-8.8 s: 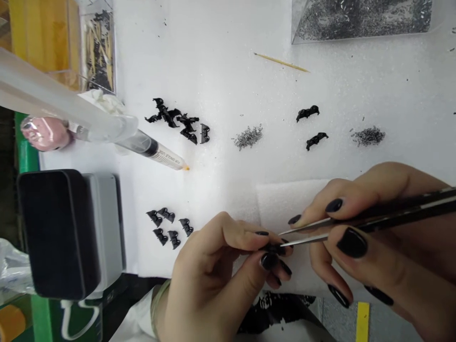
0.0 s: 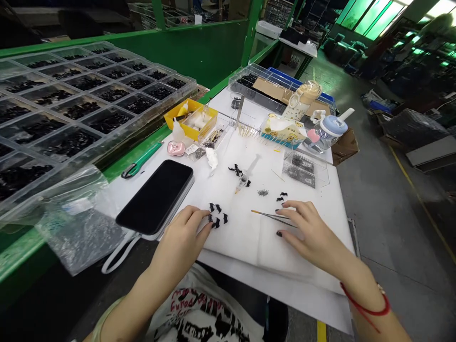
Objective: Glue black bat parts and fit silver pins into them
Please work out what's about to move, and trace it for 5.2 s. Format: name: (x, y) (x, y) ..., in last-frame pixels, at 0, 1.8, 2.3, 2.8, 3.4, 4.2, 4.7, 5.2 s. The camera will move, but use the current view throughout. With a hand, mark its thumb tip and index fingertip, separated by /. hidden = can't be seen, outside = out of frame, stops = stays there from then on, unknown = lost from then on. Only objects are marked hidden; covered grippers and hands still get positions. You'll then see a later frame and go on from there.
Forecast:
metal tweezers with yellow-taped end: (276, 218) (297, 214) (294, 213) (309, 209) (311, 207) (310, 211) stops
black bat part: hidden hidden hidden (269, 247) (268, 243) (264, 240) stops
right hand: (283, 229)/(280, 215) (280, 210)/(277, 206) (281, 207)/(277, 205) (289, 220)/(288, 217) (286, 221)/(287, 220) (283, 227)/(284, 224) unknown

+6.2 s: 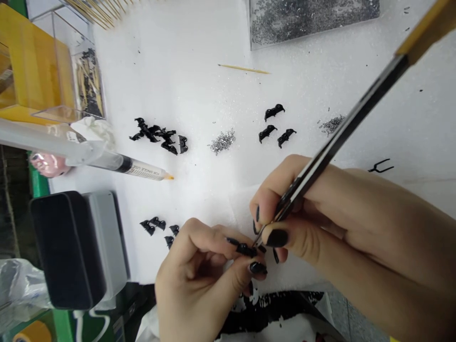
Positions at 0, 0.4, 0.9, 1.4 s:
metal tweezers with yellow-taped end: (353, 123) (346, 116) (342, 117) (341, 117)

